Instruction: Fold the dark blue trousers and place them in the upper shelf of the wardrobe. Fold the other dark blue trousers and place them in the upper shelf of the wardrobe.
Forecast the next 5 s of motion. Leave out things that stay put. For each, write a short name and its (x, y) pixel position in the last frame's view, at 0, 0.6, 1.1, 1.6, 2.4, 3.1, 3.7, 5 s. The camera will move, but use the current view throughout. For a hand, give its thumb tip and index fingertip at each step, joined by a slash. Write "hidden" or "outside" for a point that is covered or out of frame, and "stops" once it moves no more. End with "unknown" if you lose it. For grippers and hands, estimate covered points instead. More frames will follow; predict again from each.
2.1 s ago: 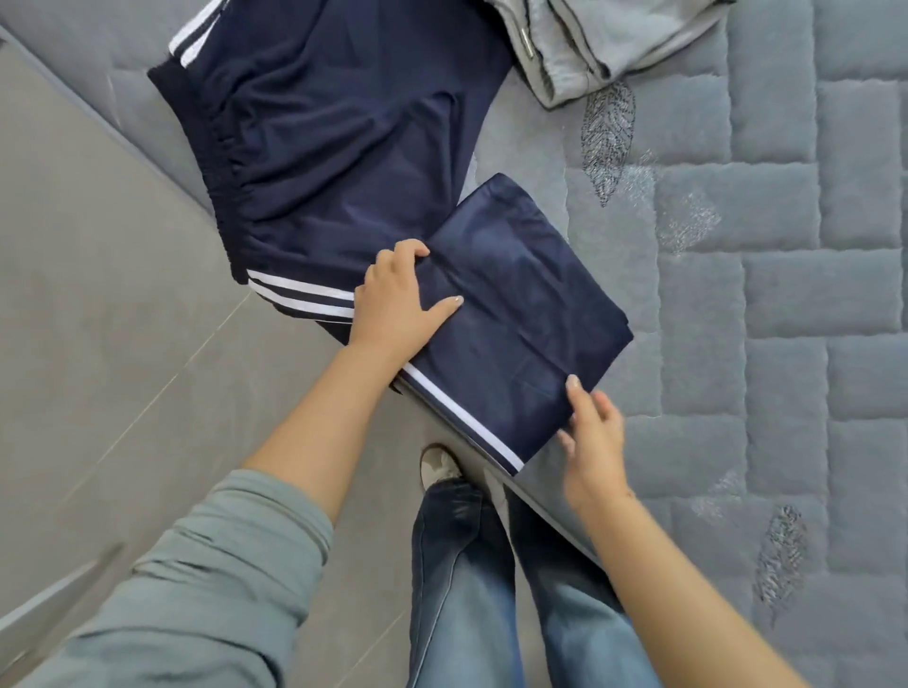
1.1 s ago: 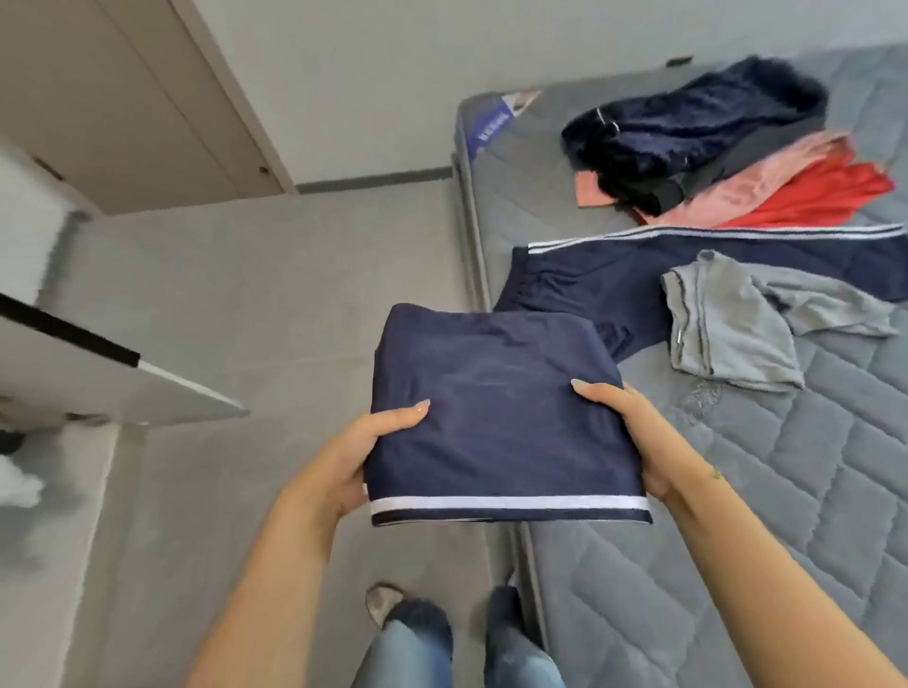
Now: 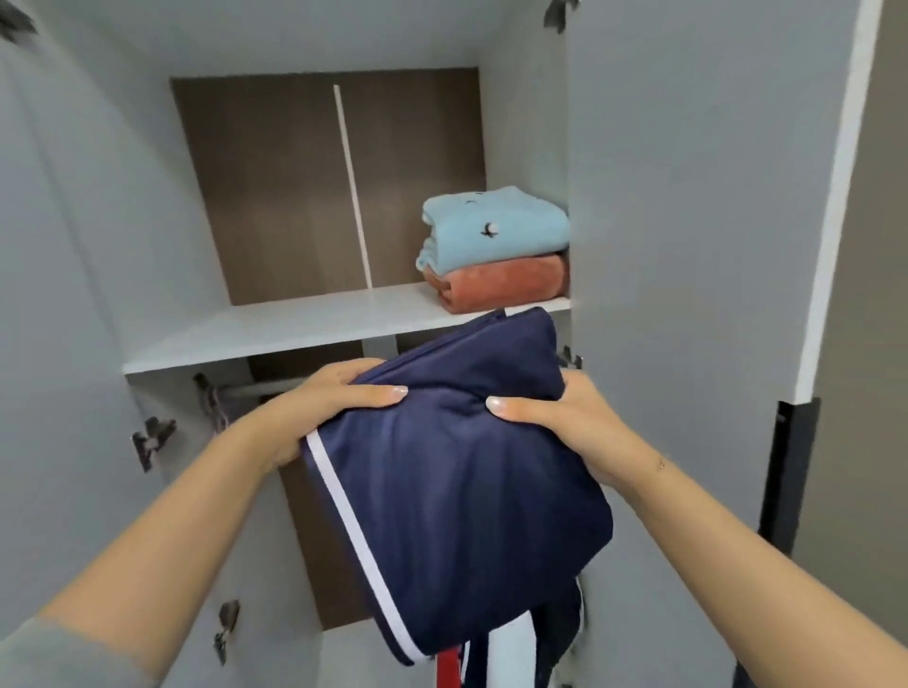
dark blue satin trousers with white stripe: (461, 482) (439, 206) (494, 202) (488, 199) (481, 216) (453, 216) hidden hidden
left hand: (412, 398)/(421, 378) (398, 169)/(396, 162) (446, 198)/(455, 204) (444, 195)/(450, 196) (469, 209)/(467, 210) (608, 354)/(623, 333) unknown
right hand: (484, 408)/(488, 389) (454, 136)/(473, 139) (491, 177)/(501, 153) (473, 180)/(485, 191) (491, 205)/(495, 204) (695, 372)/(682, 342) unknown

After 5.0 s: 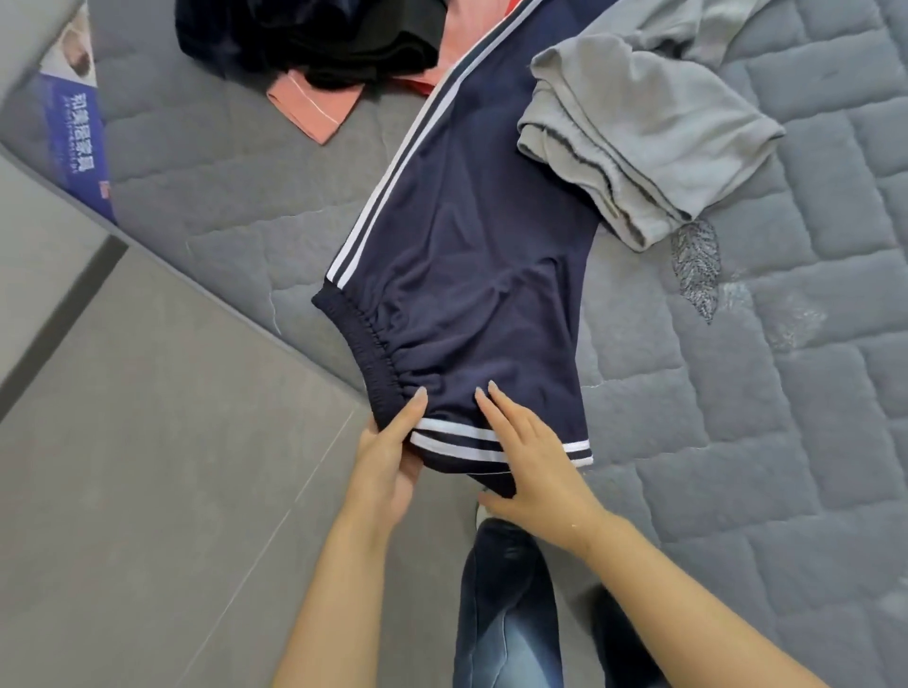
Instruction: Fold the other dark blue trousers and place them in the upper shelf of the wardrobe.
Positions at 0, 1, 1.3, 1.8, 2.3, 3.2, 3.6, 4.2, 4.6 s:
dark blue trousers with double white stripes: (482, 298) (694, 452) (854, 487) (834, 487) (842, 464) (842, 464) outside outside outside
light gray garment: (645, 128) (645, 128) (645, 128) (645, 128) (729, 274) outside outside stops
left hand: (430, 396)/(427, 379) outside outside outside outside outside (665, 246)/(670, 187) (644, 242)/(626, 234) (600, 171)/(596, 186)
right hand: (481, 491)/(475, 392) outside outside outside outside (859, 114)/(861, 72) (746, 288)/(731, 276) (847, 322)/(842, 322) (879, 204)/(869, 203)

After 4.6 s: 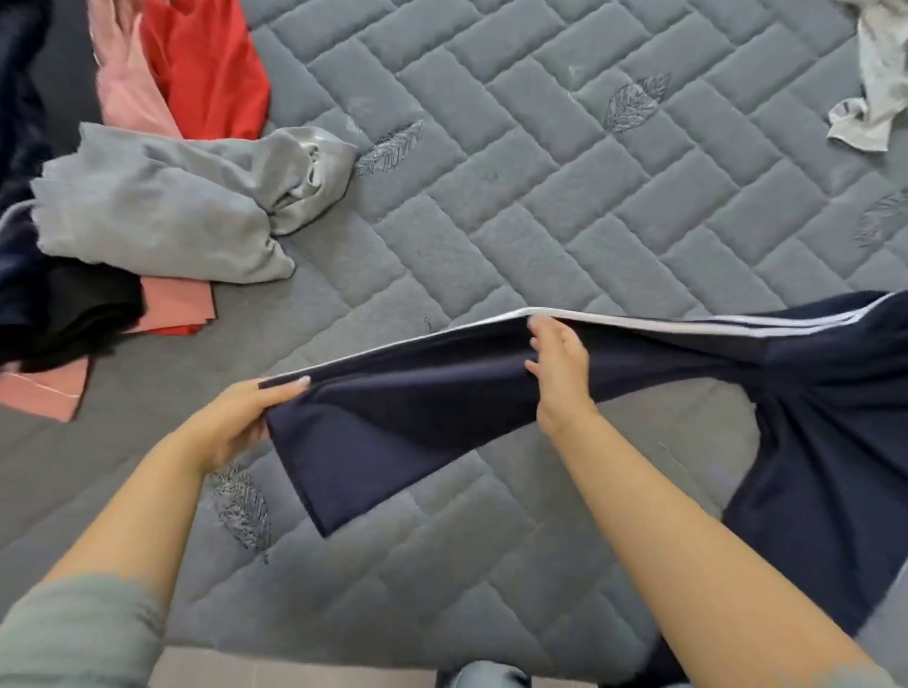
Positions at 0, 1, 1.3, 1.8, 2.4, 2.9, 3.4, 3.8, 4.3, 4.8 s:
dark blue trousers with double white stripes: (695, 355) (667, 370) (686, 374) (717, 360) (740, 353) (717, 344) (717, 344) (717, 344) (671, 363) (625, 386)
left hand: (308, 384)/(314, 393) (322, 486)/(293, 478) (418, 434)/(399, 407) (674, 381)/(668, 343) (747, 258)/(728, 292) (751, 281)/(749, 250) (729, 311)/(724, 275) (596, 358)/(584, 324) (361, 423)/(340, 425) (299, 427)/(297, 439)
right hand: (528, 326)/(527, 319) (522, 466)/(523, 469) (562, 468)/(562, 471) (753, 393)/(746, 372) (835, 257)/(834, 248) (787, 277)/(789, 246) (804, 272)/(823, 244) (681, 377)/(700, 346) (495, 506)/(515, 500) (407, 515)/(406, 525)

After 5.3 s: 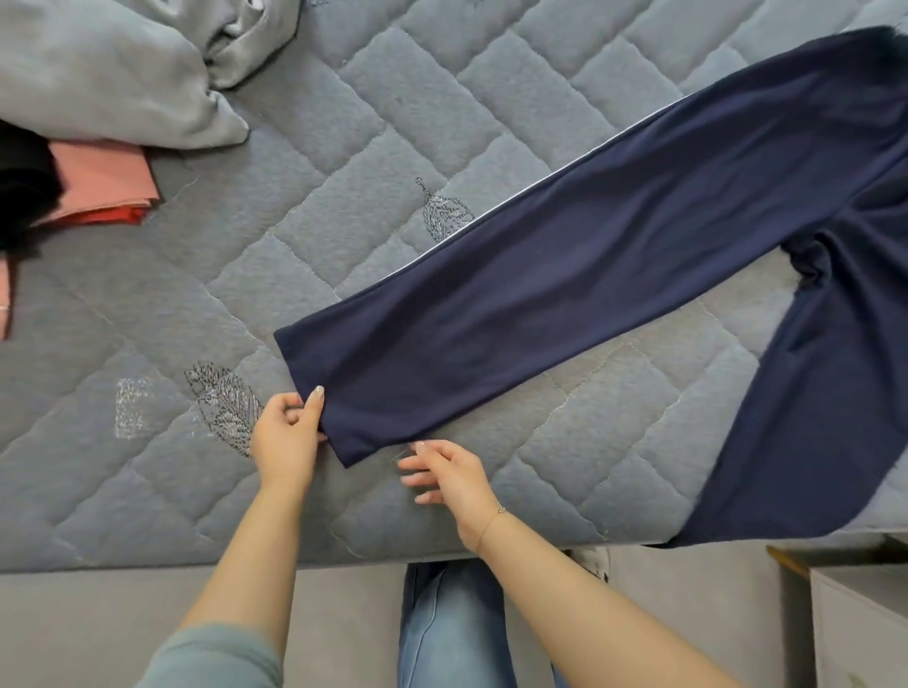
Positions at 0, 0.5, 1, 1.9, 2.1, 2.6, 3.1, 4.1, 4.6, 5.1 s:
dark blue trousers with double white stripes: (681, 213) (825, 249) (844, 317) (860, 325) (747, 279) (656, 242) (657, 236) (576, 252) (536, 316) (544, 320)
left hand: (319, 388)/(311, 409) (510, 512)/(476, 495) (689, 541)/(646, 540) (610, 557)/(600, 536) (473, 485)/(459, 473) (534, 445)/(502, 369) (396, 350)/(396, 344) (327, 390)/(317, 389) (197, 507)/(184, 512) (463, 377)/(438, 354)
right hand: (414, 443)/(406, 449) (659, 540)/(648, 526) (778, 545)/(784, 523) (832, 443)/(878, 449) (652, 329)/(661, 315) (571, 316)/(515, 295) (550, 232)/(551, 239) (516, 349)/(512, 371) (446, 420)/(454, 419) (600, 386)/(592, 391)

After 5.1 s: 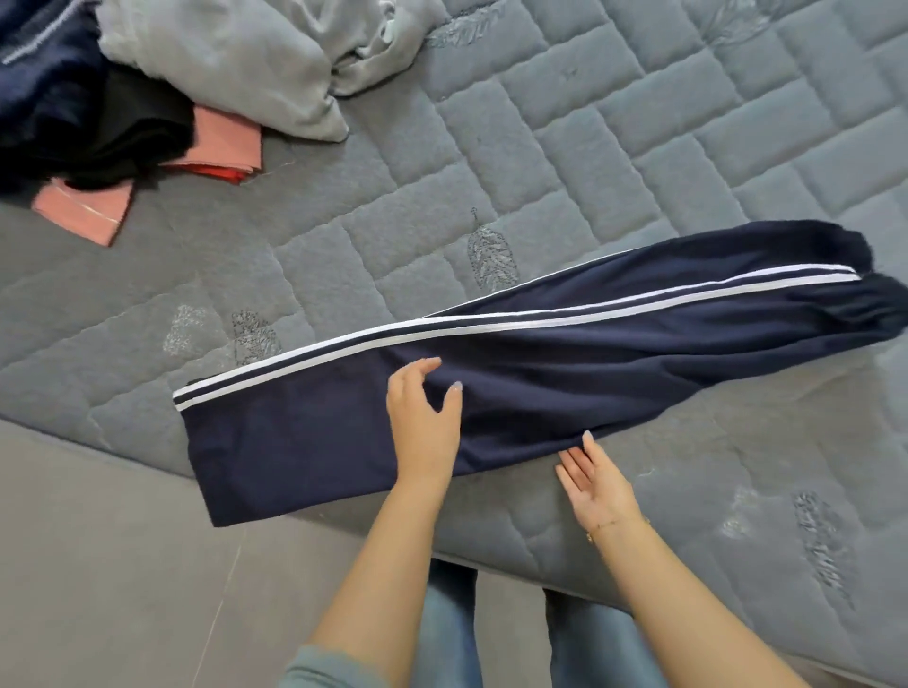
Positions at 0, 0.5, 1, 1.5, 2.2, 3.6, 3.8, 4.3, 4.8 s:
dark blue trousers with double white stripes: (546, 362) (566, 354) (644, 337) (612, 350) (595, 328) (589, 347) (589, 348) (594, 340) (621, 345)
left hand: (454, 385)/(439, 360) (739, 308)/(716, 282) (755, 240)/(761, 241) (746, 244)/(712, 254) (732, 416)/(733, 411) (713, 394)/(707, 395) (710, 419)/(722, 437) (695, 350)/(658, 321) (595, 340)/(598, 337)
right hand: (577, 434)/(571, 439) (882, 301)/(893, 294) outside (845, 266)/(846, 254) (845, 295)/(824, 302) (854, 258)/(811, 267) (855, 259)/(813, 268) (882, 245)/(830, 250) (769, 290)/(795, 250)

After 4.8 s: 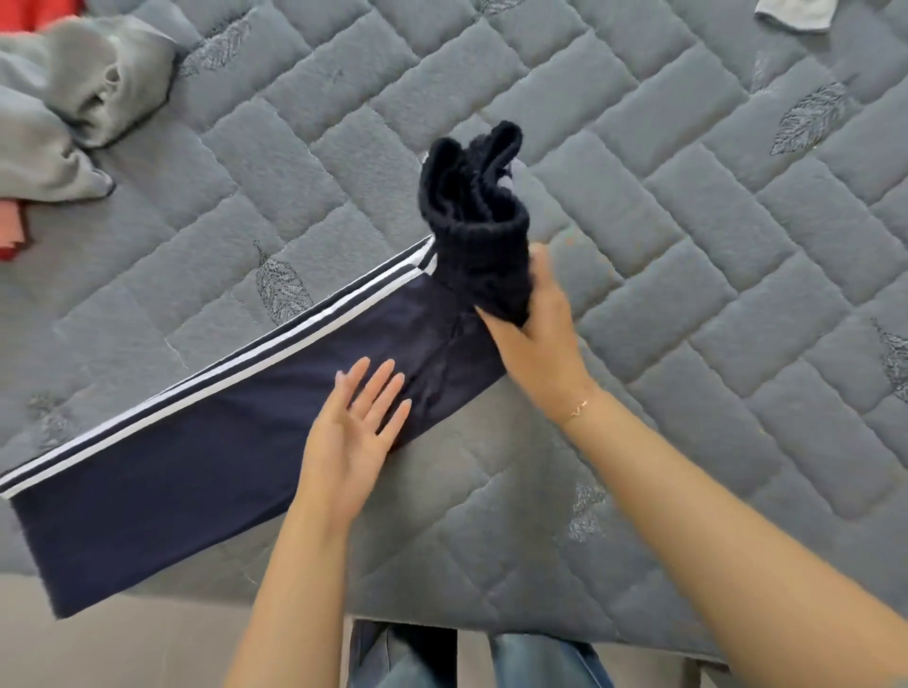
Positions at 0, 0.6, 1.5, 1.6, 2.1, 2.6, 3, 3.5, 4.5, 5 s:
dark blue trousers with double white stripes: (340, 383) (272, 432) (195, 463) (191, 467) (204, 462) (202, 460) (65, 521) (69, 515) (97, 517) outside
left hand: (343, 373)/(369, 364) (286, 428)/(263, 405) (59, 525)/outside (57, 526)/outside (158, 479)/(134, 436) (262, 483)/(212, 443) (33, 563)/(36, 539) outside/(0, 579) (14, 589)/(77, 557) outside
right hand: (471, 299)/(487, 250) (411, 404)/(404, 358) (241, 501)/(256, 430) (250, 500)/(270, 430) (321, 480)/(324, 425) (308, 409)/(313, 386) (63, 505)/(45, 437) outside (31, 493)/(81, 446) outside

